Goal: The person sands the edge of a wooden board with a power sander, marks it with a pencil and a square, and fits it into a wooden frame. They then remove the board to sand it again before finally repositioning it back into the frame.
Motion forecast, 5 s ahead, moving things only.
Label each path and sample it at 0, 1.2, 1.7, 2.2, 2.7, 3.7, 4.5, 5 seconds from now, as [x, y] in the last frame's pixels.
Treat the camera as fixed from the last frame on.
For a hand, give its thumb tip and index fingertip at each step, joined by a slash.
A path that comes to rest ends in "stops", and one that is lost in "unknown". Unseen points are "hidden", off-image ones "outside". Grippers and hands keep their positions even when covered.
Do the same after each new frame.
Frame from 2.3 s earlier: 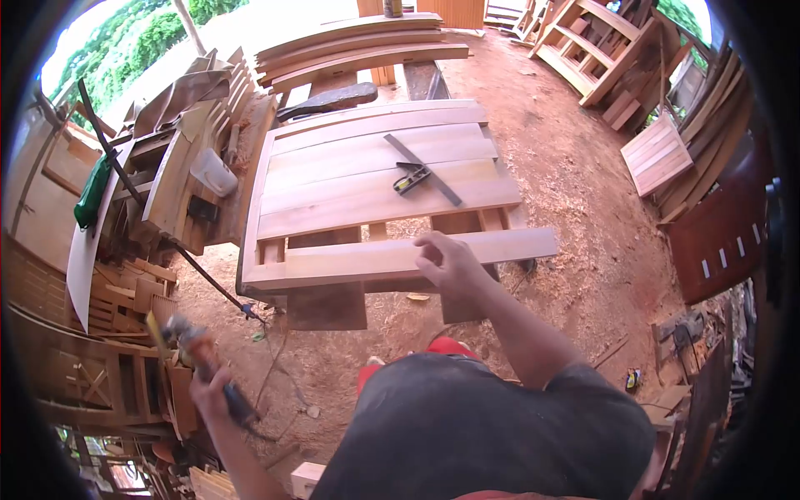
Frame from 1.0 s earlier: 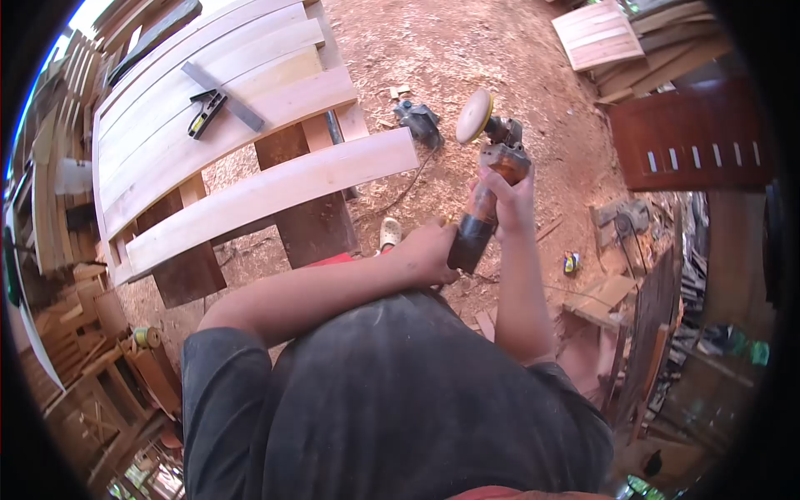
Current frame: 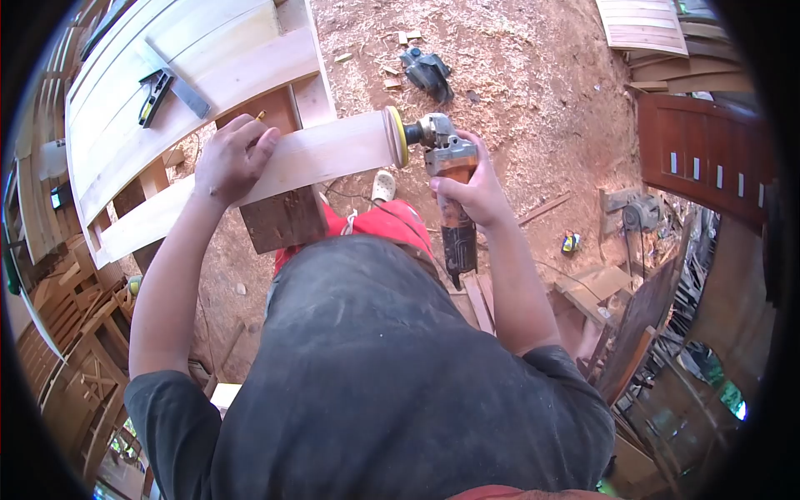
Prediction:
long pale wooden board: [250, 171] [253, 187] stops

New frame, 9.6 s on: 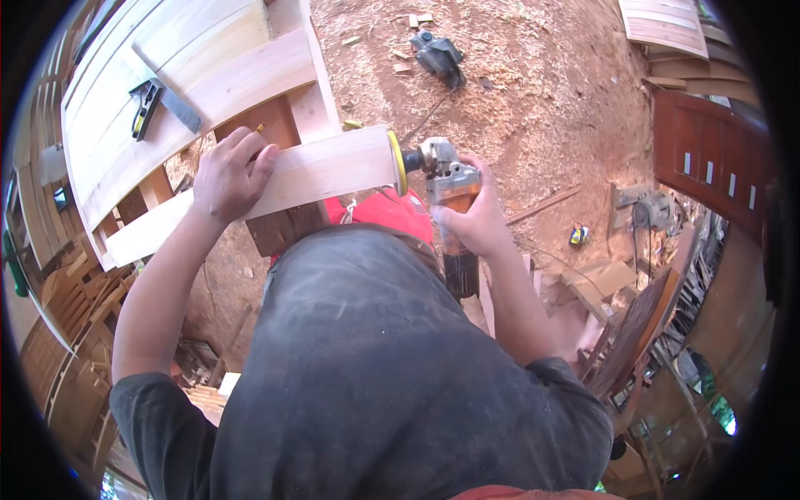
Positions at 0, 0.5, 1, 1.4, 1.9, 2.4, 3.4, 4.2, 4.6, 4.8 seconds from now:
orange angle grinder with sanding disc: [455, 204] [460, 213] [454, 187] [475, 211] [552, 250] [570, 234] [156, 374] [145, 318] [151, 290] [152, 283]
long pale wooden board: [252, 185] [251, 184] [253, 184] [239, 187] [211, 178] [211, 178] [211, 178] [215, 163] [220, 170] [220, 174]
left hand: [273, 148]/[260, 155] [273, 149]/[261, 155] [272, 148]/[261, 155] [316, 155]/[295, 137] [411, 129]/[408, 124] [471, 259]/[457, 247] [256, 332]/[262, 296] [166, 281]/[171, 281] [166, 255]/[177, 267] [170, 248]/[180, 267]
right hand: [435, 209]/[458, 160] [437, 213]/[460, 162] [433, 191]/[456, 141] [449, 208]/[475, 167] [505, 210]/[548, 181] [514, 179]/[562, 148] [204, 293]/[216, 243] [226, 231]/[205, 196] [264, 219]/[247, 165] [262, 220]/[247, 163]

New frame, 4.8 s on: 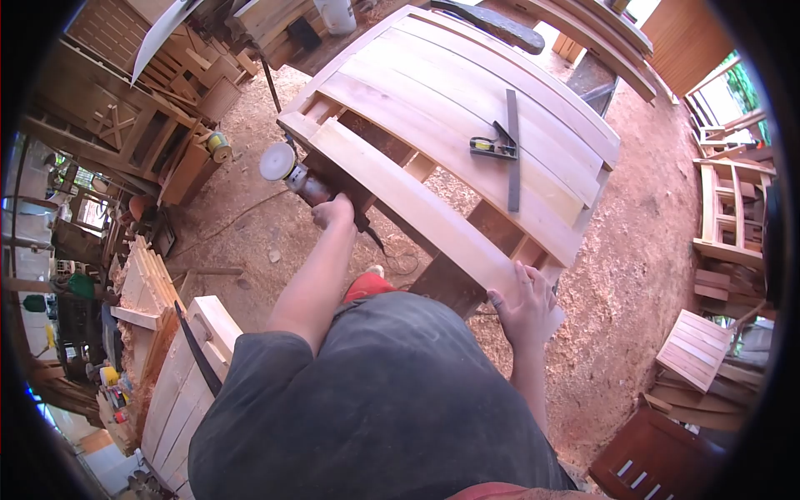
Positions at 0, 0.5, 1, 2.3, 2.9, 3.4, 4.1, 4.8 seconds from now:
long pale wooden board: [428, 215] [423, 227] [435, 235] [454, 67] [557, 314] [503, 282] [434, 186] [417, 182]
yellow pencil: hidden hidden hidden hidden [584, 267] [591, 287] [571, 318] hidden
left hand: [344, 195]/[321, 209] [342, 186]/[339, 196] [345, 200]/[339, 206] [438, 104]/[442, 99] [536, 340]/[542, 288] [507, 315]/[506, 282] [437, 202]/[433, 180] [409, 169]/[404, 156]
right hand: [492, 294]/[520, 264] [560, 310]/[573, 297] [532, 332]/[557, 306] [441, 286]/[454, 286] [615, 267]/[582, 229] [618, 300]/[606, 289] [559, 314]/[577, 303] [542, 273]/[556, 272]

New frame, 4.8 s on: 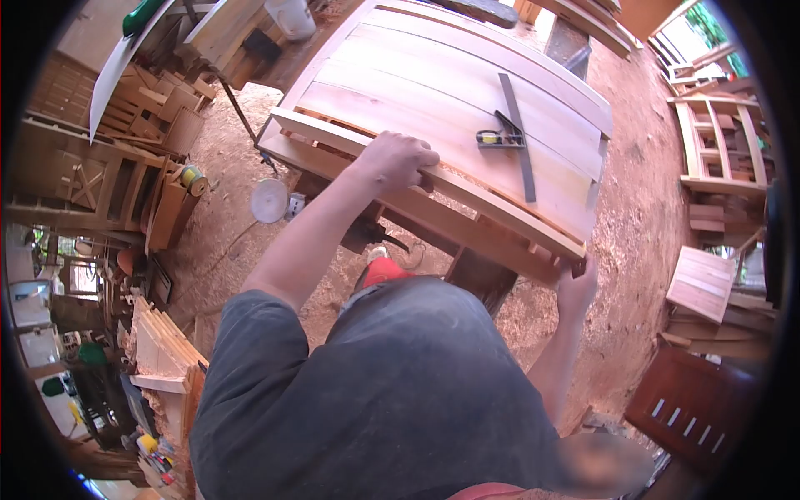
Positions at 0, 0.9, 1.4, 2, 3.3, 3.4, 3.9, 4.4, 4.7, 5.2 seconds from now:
long pale wooden board: [419, 182] [452, 191] [451, 190] [466, 196] [450, 222] [454, 223] [453, 229] stops
yellow pencil: hidden [597, 294] [591, 291] [586, 276] [605, 262] [615, 266] [584, 257] stops
left hand: [422, 179]/[415, 166] [450, 201]/[458, 183] [450, 200]/[456, 182] [455, 203]/[459, 174] [446, 203]/[465, 192] [454, 200]/[470, 193] [454, 200]/[463, 192] stops
right hand: [566, 256]/[577, 251] [594, 295]/[598, 285] [592, 285]/[589, 283] [580, 265]/[582, 255] [597, 256]/[598, 252] [610, 261]/[609, 254] [585, 251]/[576, 257] stops

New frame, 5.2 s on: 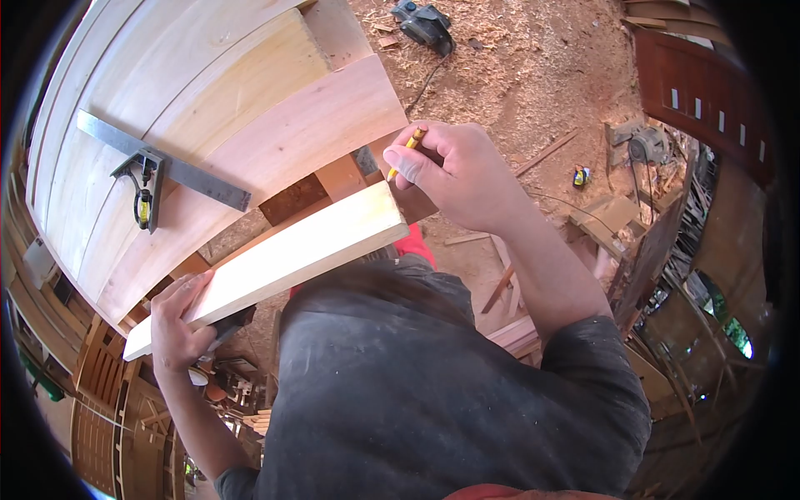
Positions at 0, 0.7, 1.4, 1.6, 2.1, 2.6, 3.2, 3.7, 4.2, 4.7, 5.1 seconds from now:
long pale wooden board: [256, 269] [287, 241] [277, 252] stops
yellow pencil: [406, 151] [516, 170] [523, 203] [530, 201] [532, 204] [503, 211] [508, 206] [512, 201] [511, 202] [507, 197] [507, 205]
metal combination square: [154, 162] [154, 162] [149, 160] [218, 167] [416, 138] [453, 159] [457, 159] stops
left hand: [204, 330]/[203, 273] [281, 298]/[258, 250] [158, 186]/[141, 181] [216, 209]/[196, 196] [396, 181]/[394, 163] [432, 193]/[427, 169] [443, 192]/[435, 168] stops
right hand: [393, 152]/[399, 164] [502, 166]/[489, 150] [505, 202]/[505, 178] [515, 199]/[513, 176] [521, 206]/[515, 187] [481, 227]/[478, 190] [532, 194]/[515, 178] [519, 212]/[508, 190] [516, 211]/[507, 190] [512, 207]/[501, 185] [511, 213]/[502, 195]

